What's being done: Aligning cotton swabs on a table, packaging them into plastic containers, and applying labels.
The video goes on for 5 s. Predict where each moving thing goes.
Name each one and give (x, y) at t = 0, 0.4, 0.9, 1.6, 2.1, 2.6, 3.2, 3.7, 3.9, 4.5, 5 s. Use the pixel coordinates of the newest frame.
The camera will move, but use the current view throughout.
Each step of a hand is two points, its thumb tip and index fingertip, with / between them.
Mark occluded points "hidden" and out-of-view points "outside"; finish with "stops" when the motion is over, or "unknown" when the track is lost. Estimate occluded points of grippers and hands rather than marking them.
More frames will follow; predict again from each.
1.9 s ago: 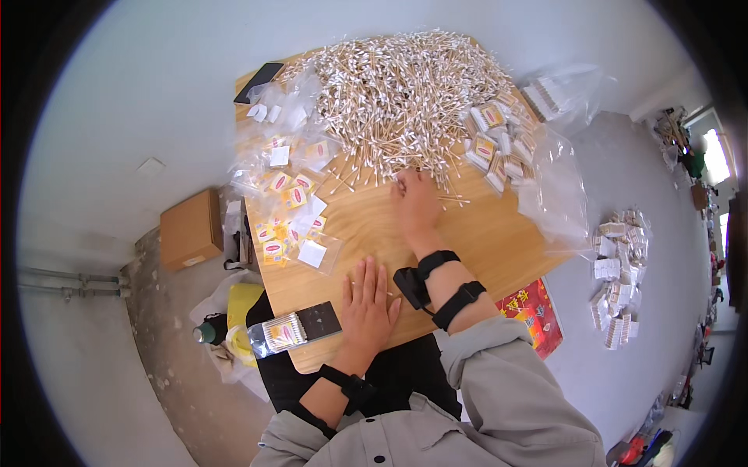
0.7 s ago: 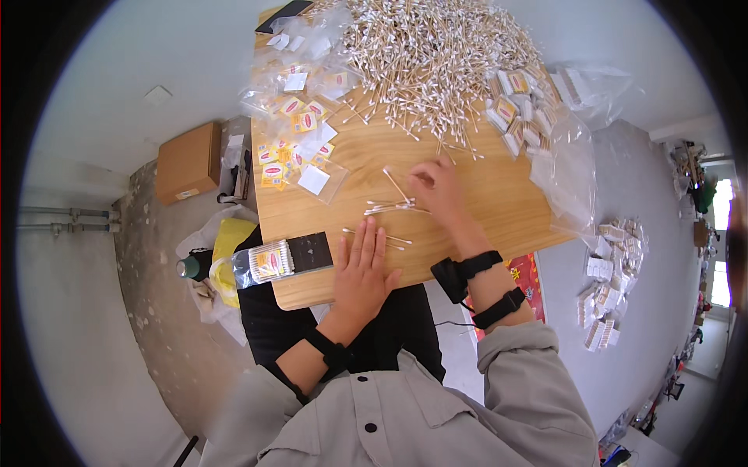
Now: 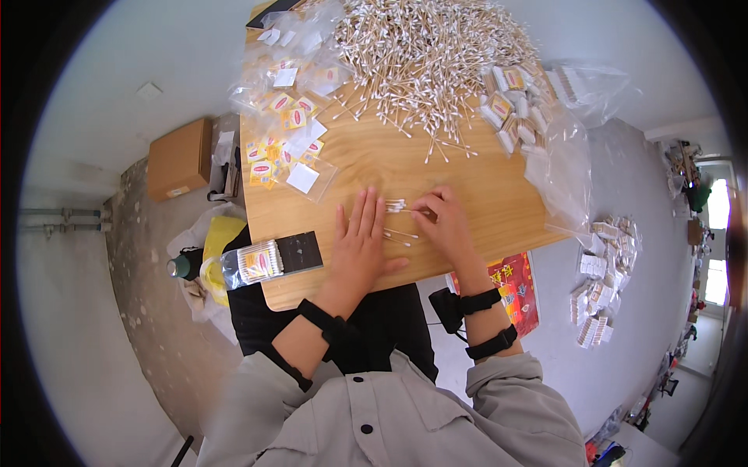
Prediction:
row of cotton swabs: (394, 212) (390, 218) (387, 208) (383, 222) (391, 224) (396, 225) (393, 229) (391, 229) (390, 231) (378, 233) (373, 230)
left hand: (403, 263)/(378, 197) (402, 268)/(378, 205) (400, 270)/(372, 196) (384, 244)/(359, 200) (392, 266)/(373, 201) (402, 269)/(386, 206) (402, 264)/(379, 211) (399, 271)/(376, 212) (399, 270)/(376, 215) (388, 261)/(365, 214) (379, 256)/(341, 211)
right hand: (416, 216)/(416, 206) (418, 203)/(422, 197) (398, 201)/(399, 195) (406, 200)/(399, 192) (429, 212)/(431, 195) (409, 222)/(419, 200) (431, 214)/(421, 194) (407, 225)/(410, 220) (404, 227)/(408, 219) (433, 219)/(416, 196) (429, 208)/(411, 187)

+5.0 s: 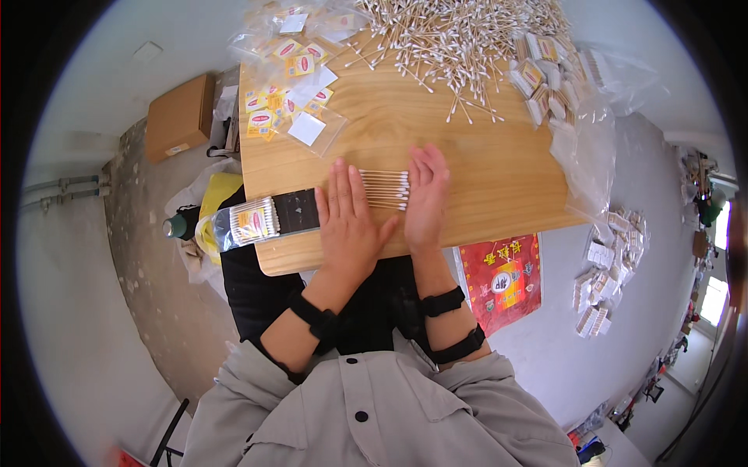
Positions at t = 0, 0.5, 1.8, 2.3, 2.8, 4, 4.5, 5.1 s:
row of cotton swabs: (383, 189) (382, 189) (383, 195) (389, 195) (387, 194) (382, 191) (380, 195) (366, 198)
single cotton swab: hidden hidden (429, 129) (375, 150) (362, 153) (379, 167) hidden hidden
left hand: (388, 218)/(349, 166) (398, 233)/(367, 173) (400, 235)/(372, 174) (405, 236)/(377, 175) (403, 236)/(374, 173) (404, 233)/(376, 171) (398, 234)/(361, 174) (390, 235)/(350, 178)
right hand: (449, 170)/(429, 145) (440, 168)/(420, 142) (442, 144)/(446, 143) (388, 148)/(379, 137) (387, 146)/(391, 140) (397, 151)/(390, 143) (420, 163)/(399, 143) (382, 166)/(387, 138)

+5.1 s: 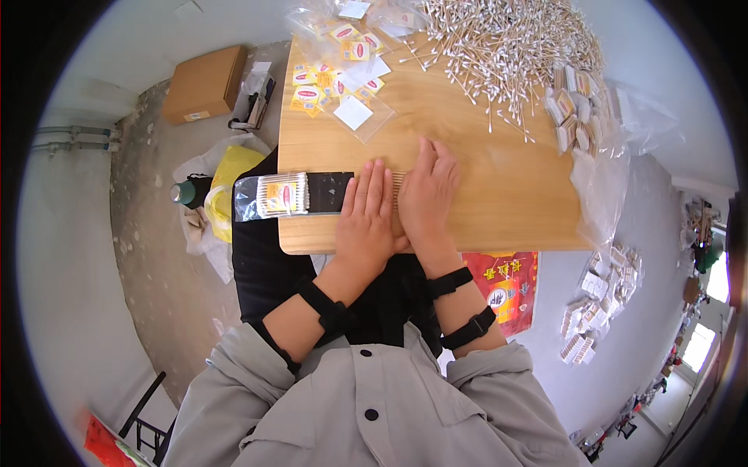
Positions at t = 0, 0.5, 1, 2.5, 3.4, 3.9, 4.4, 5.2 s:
clear labelled bag of cotton swabs: (273, 196) (273, 196) (273, 196) (273, 196) (288, 190) stops
row of cotton swabs: (397, 191) (384, 188) (379, 190) (335, 191) (335, 191) (331, 191) stops
left hand: (412, 232)/(385, 169) (375, 215)/(355, 162) (381, 218)/(371, 171) (368, 230)/(336, 170) (260, 170)/(272, 177) stops
right hand: (418, 163)/(427, 137) (416, 158)/(420, 135) (398, 158)/(404, 134) (362, 148)/(367, 123) (365, 150)/(367, 127) (360, 150)/(361, 128) (355, 150)/(356, 129) (369, 156)/(371, 138)

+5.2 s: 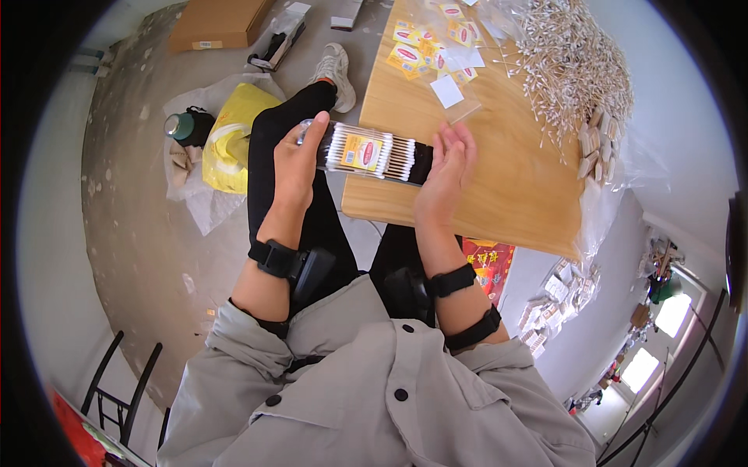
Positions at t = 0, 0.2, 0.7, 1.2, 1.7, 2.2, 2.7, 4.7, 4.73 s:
clear labelled bag of cotton swabs: (353, 149) (356, 151) (356, 152) (356, 154) (355, 148) (353, 151) (331, 150) (394, 157) (395, 157)
left hand: (322, 114)/(329, 128) (327, 116)/(336, 130) (330, 119)/(331, 137) (332, 117)/(334, 134) (319, 119)/(326, 136) (355, 149)/(345, 139) (357, 141)/(352, 136) (423, 149)/(421, 135) (423, 150)/(422, 135)
right hand: (455, 138)/(453, 120) (444, 142)/(437, 122) (402, 132)/(405, 114) (425, 123)/(413, 99) (434, 130)/(421, 104) (426, 128)/(417, 101) (387, 119)/(373, 92) (443, 195)/(442, 192) (443, 192)/(441, 189)

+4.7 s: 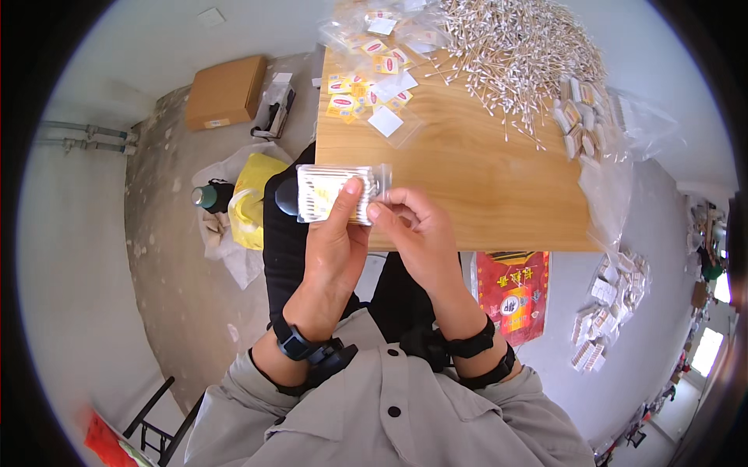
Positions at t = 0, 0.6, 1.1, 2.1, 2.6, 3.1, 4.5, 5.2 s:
clear labelled bag of cotton swabs: (341, 194) (407, 206) (409, 209) (398, 217) (393, 218) (419, 216) (414, 207) (414, 212)
left hand: (345, 181)/(351, 169) (405, 219)/(406, 197) (394, 213)/(395, 200) (394, 221)/(398, 215) (390, 221)/(390, 217) (412, 214)/(411, 211) (415, 212)/(411, 207) (405, 200)/(403, 207)
right hand: (371, 212)/(374, 210) (429, 214)/(426, 205) (429, 212)/(430, 205) (410, 221)/(413, 214) (406, 225)/(411, 220) (433, 217)/(435, 211) (435, 194)/(426, 201) (434, 195)/(418, 204)

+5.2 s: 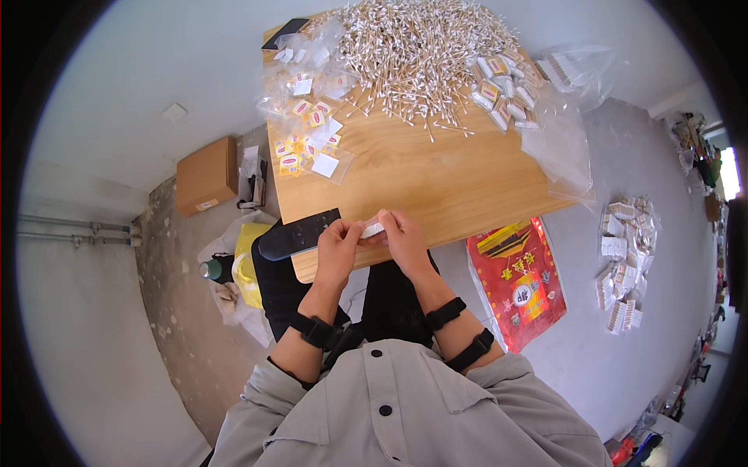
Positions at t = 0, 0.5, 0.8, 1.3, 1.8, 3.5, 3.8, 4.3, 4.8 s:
clear labelled bag of cotton swabs: (372, 230) (375, 227) (375, 227) (373, 231) (375, 232) (377, 216) (375, 199) (365, 226) (370, 232)
left hand: (360, 222)/(362, 229) (374, 236)/(371, 222) (375, 234)/(372, 222) (372, 239)/(370, 225) (374, 241)/(370, 229) (376, 231)/(360, 210) (358, 223)/(325, 189) (375, 221)/(358, 212) (370, 230)/(359, 229)
right hand: (382, 210)/(373, 223) (383, 209)/(373, 219) (384, 234)/(382, 220) (387, 231)/(386, 226) (383, 234)/(382, 227) (392, 221)/(388, 212) (399, 203)/(390, 191) (376, 220)/(364, 211) (386, 238)/(374, 224)

